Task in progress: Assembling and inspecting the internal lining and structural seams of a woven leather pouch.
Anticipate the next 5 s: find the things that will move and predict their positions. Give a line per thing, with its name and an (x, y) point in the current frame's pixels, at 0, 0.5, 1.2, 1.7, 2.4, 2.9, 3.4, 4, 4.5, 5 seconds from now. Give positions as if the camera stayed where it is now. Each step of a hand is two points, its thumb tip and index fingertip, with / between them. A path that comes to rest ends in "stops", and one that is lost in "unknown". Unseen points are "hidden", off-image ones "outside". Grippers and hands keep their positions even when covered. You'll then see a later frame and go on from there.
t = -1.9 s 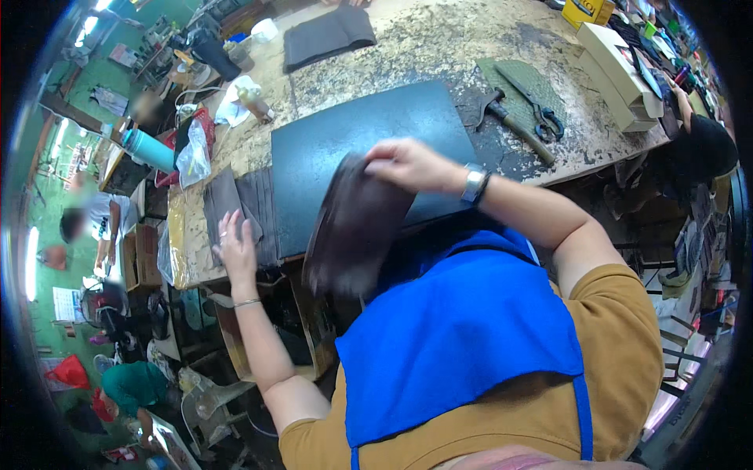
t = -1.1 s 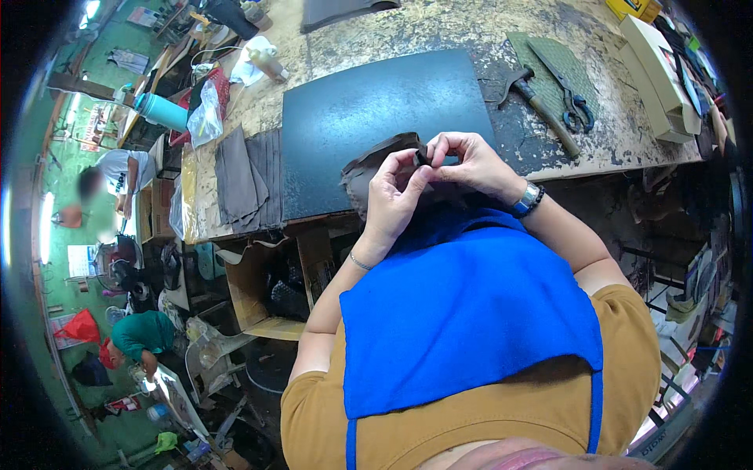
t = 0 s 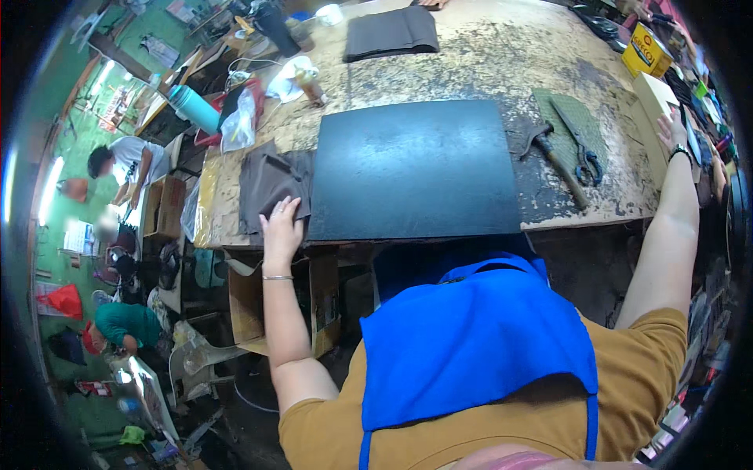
black woven leather pouch: hidden hidden (542, 71) (537, 64) (371, 236) (404, 274) (391, 196) (429, 171) stops
bundle of brown lining pieces: (275, 186) (277, 188) (277, 188) (277, 188) (277, 188) (277, 188) (277, 188) (277, 188) (271, 184) (276, 207)
left hand: (298, 221)/(297, 200) (273, 469)/outside (405, 222)/(398, 212) (407, 218)/(403, 210) (424, 262)/(335, 204) (441, 324)/(377, 229) (408, 239)/(388, 183) (302, 219)/(298, 210) (286, 206)/(284, 202) (181, 193)/(182, 195)
right hand: (676, 106)/(669, 111) (527, 162)/(538, 140) (563, 100)/(577, 95) (557, 72)/(569, 72) (418, 221)/(414, 190) (421, 222)/(403, 226) (452, 229)/(419, 184) (458, 155)/(458, 128) (307, 200)/(300, 188) (315, 207)/(314, 206)

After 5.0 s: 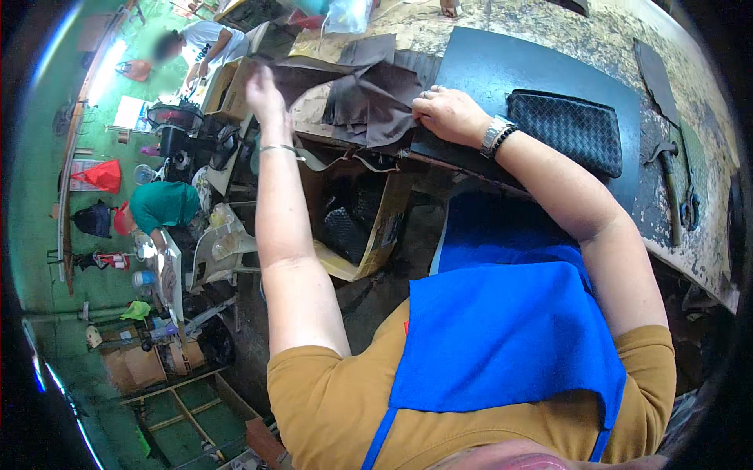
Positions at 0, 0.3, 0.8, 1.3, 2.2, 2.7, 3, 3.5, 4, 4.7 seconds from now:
black woven leather pouch: (565, 129) (565, 129) (565, 129) (565, 129) (557, 136) (590, 140) (557, 181) (544, 186) (550, 205) (549, 207)
bundle of brown lining pieces: (376, 103) (378, 99) (381, 103) (374, 109) (399, 90) stops
brown fabric lining piece: (304, 73) (269, 32) (336, 118) (332, 124) outside (549, 72) stops
left hand: (262, 66)/(262, 69) (210, 7)/(208, 16) (350, 51)/(335, 41) (351, 97)/(340, 96) (436, 15)/(435, 12) (563, 138)/(523, 90) (527, 139)/(533, 106) (525, 120)/(534, 134) (539, 165)/(550, 150) (531, 162)/(538, 152)
right hand: (422, 117)/(421, 115) (425, 110)/(422, 108) (423, 112)/(420, 107) (409, 121)/(409, 114) (554, 115)/(565, 84) (580, 186)/(575, 174) (574, 171)/(581, 142) (560, 146)/(553, 127) (561, 161)/(560, 144) (559, 168)/(564, 157)

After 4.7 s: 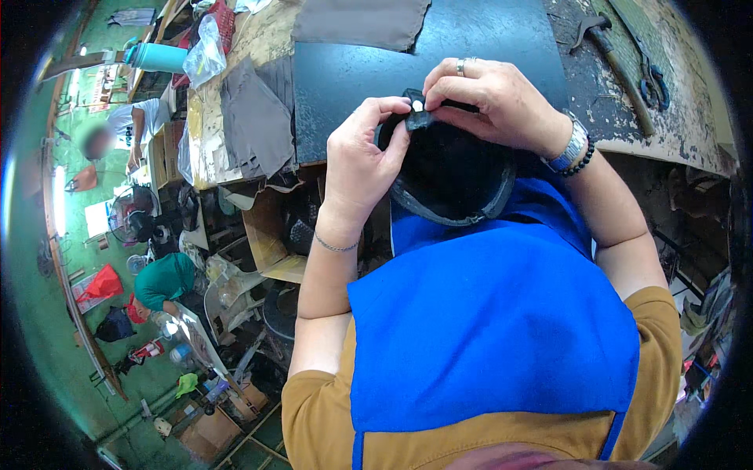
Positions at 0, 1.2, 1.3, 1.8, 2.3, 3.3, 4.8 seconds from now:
black woven leather pouch: (448, 162) (456, 156) (458, 156) (458, 159) (392, 119) (388, 92) (365, 137)
left hand: (406, 123)/(408, 108) (419, 123)/(393, 101) (418, 122)/(394, 99) (418, 112)/(408, 75) (306, 78)/(298, 44) (322, 114)/(314, 96) (394, 175)/(381, 158)
right hand: (441, 113)/(439, 99) (463, 120)/(445, 108) (460, 117)/(442, 108) (440, 113)/(423, 95) (463, 188)/(463, 166) (404, 88)/(404, 30) (412, 192)/(403, 157)

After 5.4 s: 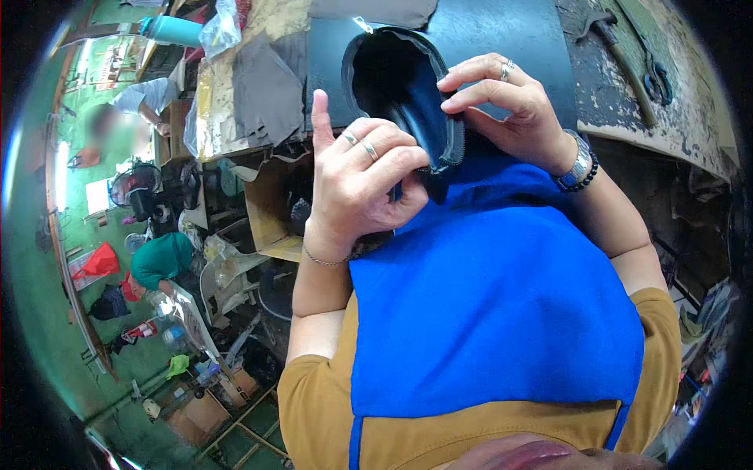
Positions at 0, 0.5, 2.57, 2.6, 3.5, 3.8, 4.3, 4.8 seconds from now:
black woven leather pouch: (406, 103) (423, 128) (456, 117) (457, 115) (444, 97) (445, 106) (486, 88) (489, 134)
left hand: (409, 166)/(418, 167) (384, 181)/(395, 172) (463, 53)/(450, 55) (462, 53)/(447, 55) (430, 59)/(429, 53) (433, 70)/(434, 56) (452, 108)/(457, 95) (451, 175)/(458, 182)
right hand: (462, 110)/(451, 107) (469, 170)/(472, 157) (508, 65)/(506, 61) (507, 68)/(505, 63) (485, 39)/(484, 35) (495, 55)/(498, 47) (521, 102)/(526, 91) (536, 171)/(534, 173)

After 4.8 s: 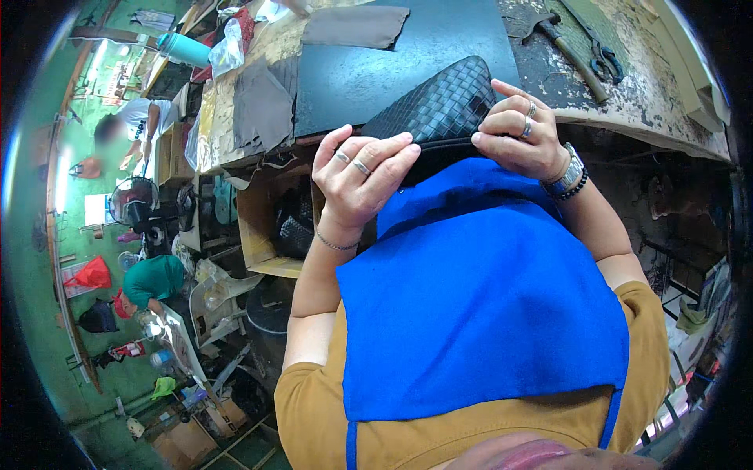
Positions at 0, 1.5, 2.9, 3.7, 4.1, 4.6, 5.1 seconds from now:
black woven leather pouch: (435, 112) (372, 92) hidden hidden hidden hidden hidden
left hand: (407, 149)/(412, 152) (358, 106)/(341, 95) (399, 103)/(398, 97) (355, 83)/(347, 79) (293, 91)/(276, 84) (358, 79)/(335, 58) (387, 96)/(375, 75)
right hand: (483, 141)/(480, 140) (397, 72)/(395, 76) (542, 130)/(530, 85) (550, 131)/(539, 86) (547, 132)/(536, 86) (539, 133)/(531, 81) outside

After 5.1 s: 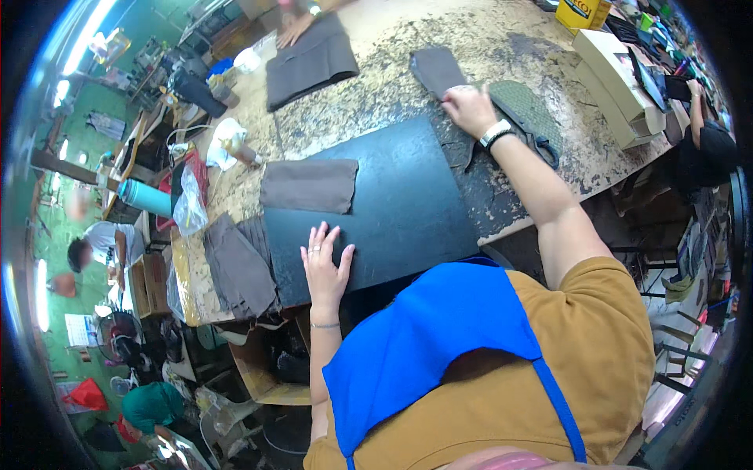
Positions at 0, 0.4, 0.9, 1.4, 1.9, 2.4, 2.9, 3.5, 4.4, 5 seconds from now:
brown fabric lining piece: (440, 74) (408, 188) (421, 238) (418, 247) (421, 249) (410, 246) (412, 245) (416, 254) (415, 233) (423, 204)
left hand: (351, 247)/(335, 228) (397, 238)/(373, 210) (386, 253)/(381, 227) (378, 242)/(364, 220) (388, 248)/(372, 224) (358, 245)/(354, 235) (365, 237)/(359, 228) (368, 251)/(377, 245) (375, 243)/(379, 236) (394, 246)/(394, 233)
right hand: (446, 104)/(449, 102) (400, 258)/(390, 252) (407, 231)/(392, 224) (400, 227)/(397, 222) (398, 232)/(395, 226) (431, 221)/(420, 202) (438, 206)/(437, 198) (402, 227)/(400, 220) (394, 209)/(379, 202) (407, 250)/(408, 242)

